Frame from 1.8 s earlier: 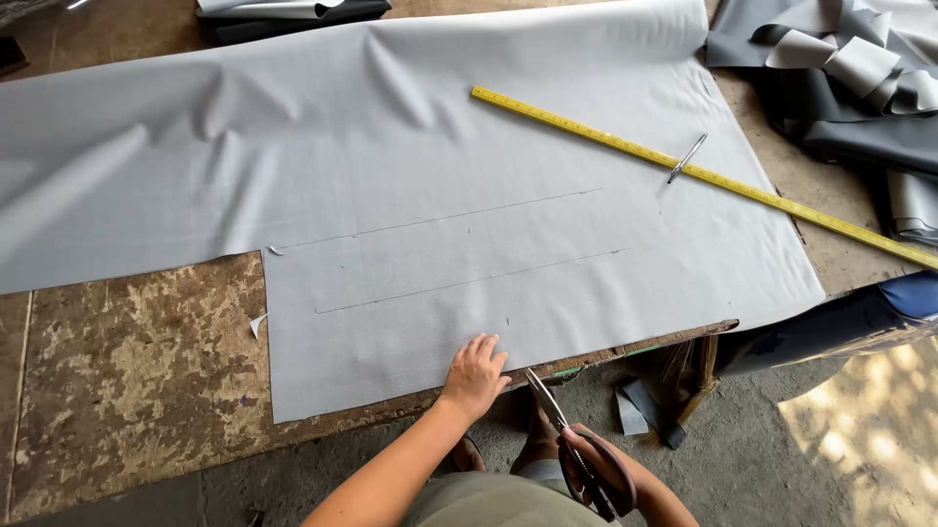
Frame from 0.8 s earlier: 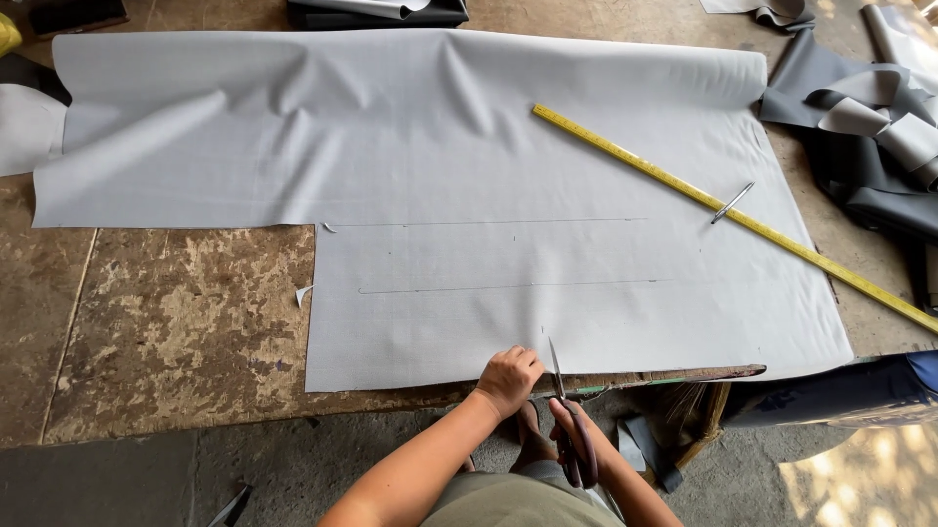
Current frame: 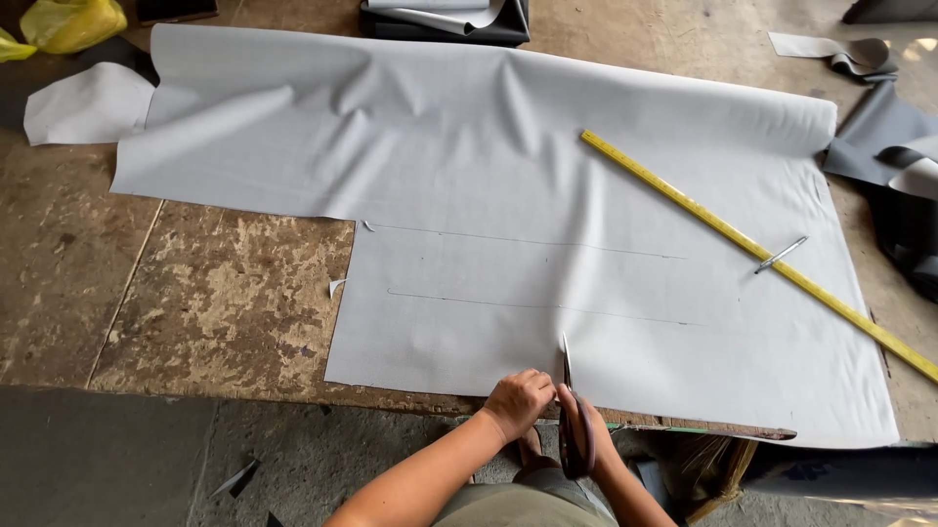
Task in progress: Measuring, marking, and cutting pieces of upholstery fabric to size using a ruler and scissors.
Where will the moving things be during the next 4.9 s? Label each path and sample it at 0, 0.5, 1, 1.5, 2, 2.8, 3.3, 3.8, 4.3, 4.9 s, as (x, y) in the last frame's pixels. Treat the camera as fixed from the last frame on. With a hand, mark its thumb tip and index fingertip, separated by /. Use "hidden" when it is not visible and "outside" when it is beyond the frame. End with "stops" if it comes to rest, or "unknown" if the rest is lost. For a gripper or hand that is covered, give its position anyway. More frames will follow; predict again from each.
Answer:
large brown-handled scissors: (572, 407) (570, 370) (574, 359) (610, 336) (591, 323) (532, 321) (447, 309) (385, 304) (682, 311) (696, 373)
small cut piece of grey and black fabric: hidden hidden hidden hidden hidden hidden (448, 381) (409, 396) (546, 301) (525, 344)
large grey upholstery fabric sheet: (498, 205) (501, 204) (512, 196) (513, 206) (513, 192) (520, 191) (507, 188) stops
left hand: (537, 387)/(542, 397) (551, 420)/(545, 400) (536, 354)/(543, 347) (552, 378)/(552, 355) (557, 381)/(558, 354) (556, 390)/(560, 369) (552, 426)/(552, 391) (518, 429)/(508, 432) (411, 310)/(414, 308) (486, 320)/(481, 314)
right hand: (560, 385)/(562, 416) (559, 403)/(557, 345) (564, 344)/(574, 371) (596, 345)/(615, 352) (581, 340)/(592, 338) (515, 336)/(535, 335) (421, 323)/(448, 317) (361, 316)/(383, 315) (672, 292)/(661, 312) (676, 370)/(692, 370)

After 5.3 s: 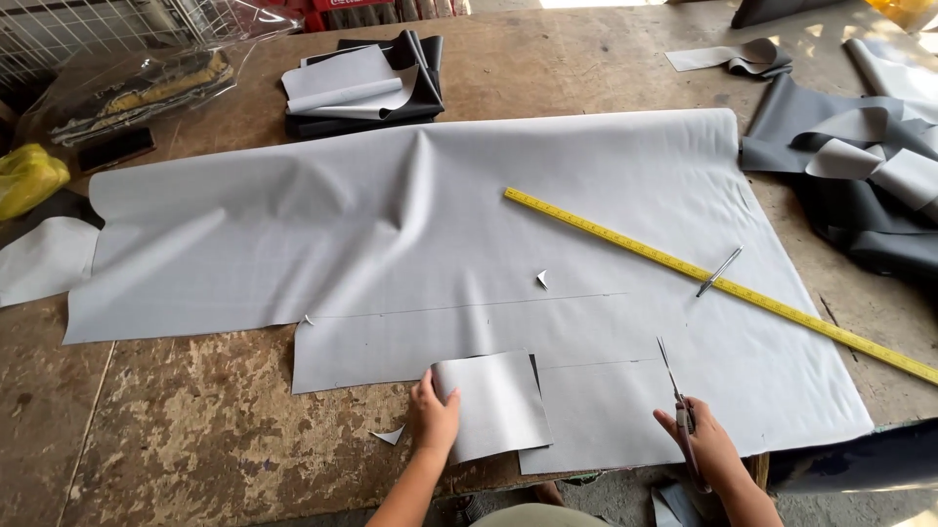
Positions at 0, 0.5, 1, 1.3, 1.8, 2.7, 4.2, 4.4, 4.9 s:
large brown-handled scissors: (682, 410) (666, 398) (659, 396) (659, 401) (608, 384) (614, 388) (584, 434) (583, 446) (575, 486)
small cut piece of grey and black fabric: (492, 405) (465, 411) (465, 414) (466, 414) (494, 413) (530, 429) (535, 406) (532, 409) (507, 442)
left hand: (456, 388)/(430, 371) (427, 402)/(416, 398) (431, 408)/(421, 398) (432, 406)/(423, 395) (450, 402)/(450, 387) (523, 415)/(525, 397) (525, 394)/(503, 378) (521, 401)/(495, 373) (502, 433)/(488, 398)
right hand: (655, 413)/(678, 407) (641, 402)/(663, 390) (635, 404)/(656, 392) (634, 406)/(657, 395) (586, 394)/(592, 372) (578, 402)/(589, 376) (565, 453)/(554, 404) (564, 467)/(557, 443) (552, 513)/(558, 496)

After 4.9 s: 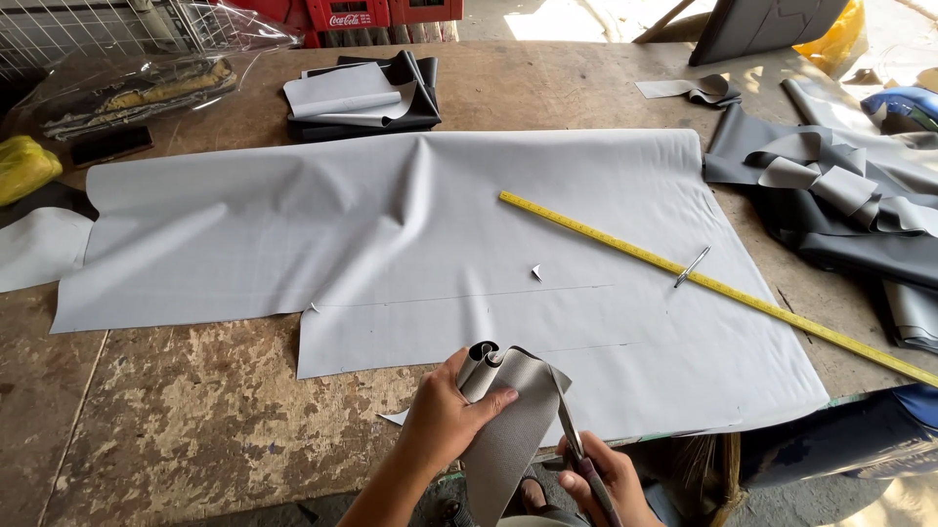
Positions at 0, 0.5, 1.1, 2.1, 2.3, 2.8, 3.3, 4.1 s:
large brown-handled scissors: (577, 451) (576, 451) (545, 430) (558, 442) (564, 441) (689, 437) (783, 489) (767, 469)
small cut piece of grey and black fabric: (507, 425) (498, 437) (487, 386) (509, 402) (514, 402) (538, 263) (594, 228) (594, 228)
large grey upholstery fabric sheet: (443, 255) (443, 255) (443, 255) (443, 255) (443, 255) (443, 255) (443, 255) (461, 271)
left hand: (514, 393)/(499, 366) (509, 418)/(492, 387) (476, 374)/(453, 366) (499, 384)/(476, 379) (502, 380)/(480, 371) (524, 247)/(472, 241) (702, 438)/(725, 423) (728, 427)/(726, 438)
right hand: (559, 474)/(561, 464) (553, 476)/(559, 455) (529, 453)/(519, 425) (537, 453)/(529, 404) (546, 454)/(539, 429) (667, 437)/(667, 444) outside/(783, 500) (752, 463)/(758, 486)

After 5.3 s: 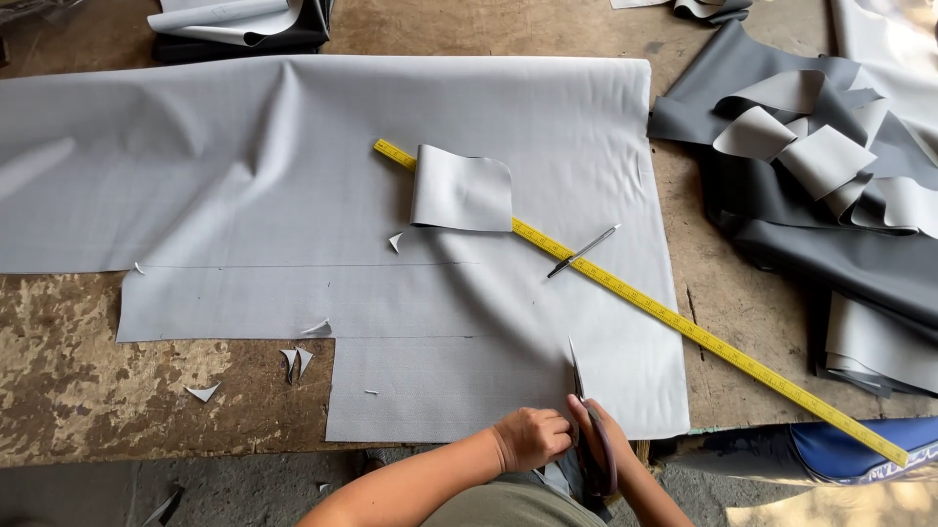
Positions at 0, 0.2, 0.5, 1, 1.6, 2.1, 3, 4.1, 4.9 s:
large brown-handled scissors: (589, 414) (587, 406) (587, 392) (620, 365) (612, 345) (581, 347) (457, 349) (562, 252) (642, 345)
wider cut piece of grey and black fabric: hidden hidden hidden hidden hidden hidden (436, 402) (474, 346) (460, 346)
left hand: (573, 439)/(557, 444) (576, 437)/(563, 442) (572, 426)/(564, 428) (570, 404)/(561, 366) (560, 411)/(565, 383) (564, 419)/(572, 388) (576, 445)/(594, 419) (341, 370)/(350, 373) (428, 335)/(387, 318)
right hand: (570, 399)/(586, 427) (569, 389)/(589, 416) (567, 377)/(588, 406) (595, 378)/(610, 385) (598, 371)/(605, 364) (556, 373)/(566, 363) (429, 371)/(455, 360) (533, 264)/(547, 266) (617, 346)/(622, 345)

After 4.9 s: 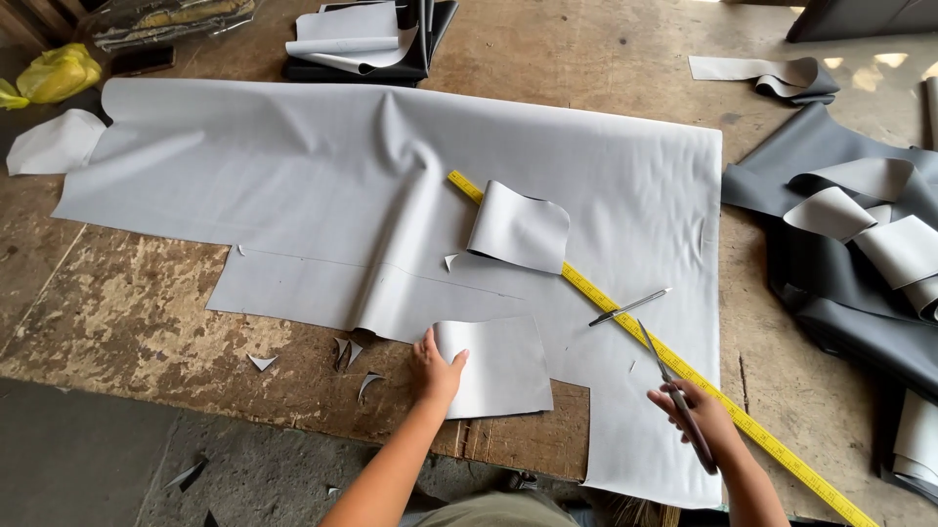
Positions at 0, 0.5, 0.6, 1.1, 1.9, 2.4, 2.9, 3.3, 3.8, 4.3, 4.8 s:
large brown-handled scissors: (677, 398) (611, 353) (597, 344) (532, 299) (532, 418) (544, 373) (561, 360) (565, 365) (560, 385) (576, 414) (585, 423)
wider cut piece of grey and black fabric: (492, 367) (491, 379) (491, 376) (430, 343) (429, 390) (439, 374) (471, 364) (476, 356) (474, 355) (484, 374) (474, 389)
left hand: (464, 350)/(428, 327) (467, 365)/(468, 346) (464, 365)/(473, 346) (365, 351)/(384, 330) (392, 331)/(417, 326) (398, 291)/(450, 306) (451, 331)/(470, 327) (471, 344)/(461, 330) (473, 353)/(463, 344) (477, 372)/(467, 357) (465, 367)/(479, 355)

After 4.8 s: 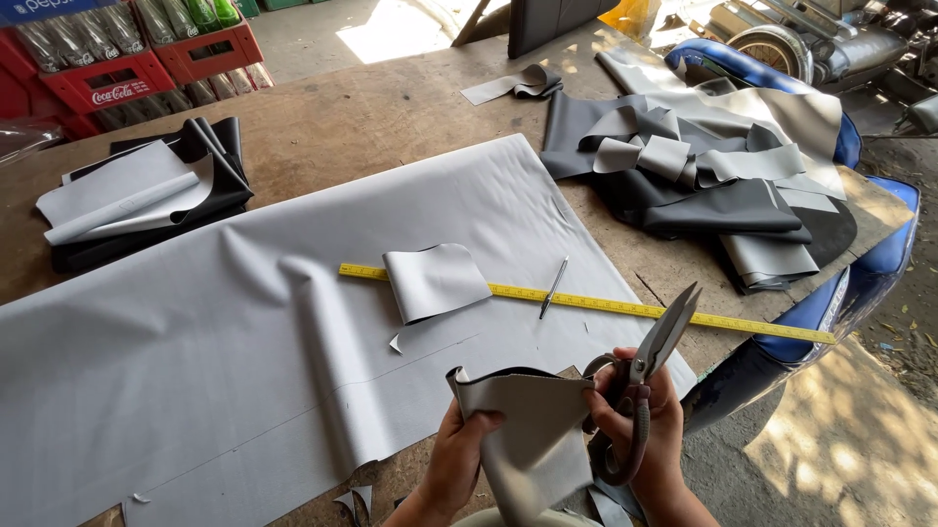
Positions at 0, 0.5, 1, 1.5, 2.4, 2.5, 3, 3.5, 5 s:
large brown-handled scissors: (633, 381) (612, 404) (615, 396) (569, 420) (561, 441) (560, 441) (563, 436) (556, 421) (577, 430)
wider cut piece of grey and black fabric: (525, 427) (524, 435) (531, 426) (506, 426) (509, 428) (507, 428) (494, 407) (498, 393) (502, 413)
left hand: (496, 418)/(497, 400) (540, 427)/(531, 420) (553, 438)/(526, 413) (519, 395)/(505, 387) (527, 395)/(516, 378) (524, 397)/(514, 375) (483, 366)/(454, 375) (485, 363)/(464, 363) (501, 372)/(483, 349)
right hand: (589, 396)/(615, 357) (561, 417)/(589, 373) (570, 415)/(601, 371) (546, 451)/(546, 406) (551, 459)/(542, 448) (553, 461)/(540, 442) (564, 466)/(538, 432) (550, 450)/(535, 419) (562, 472)/(554, 420)

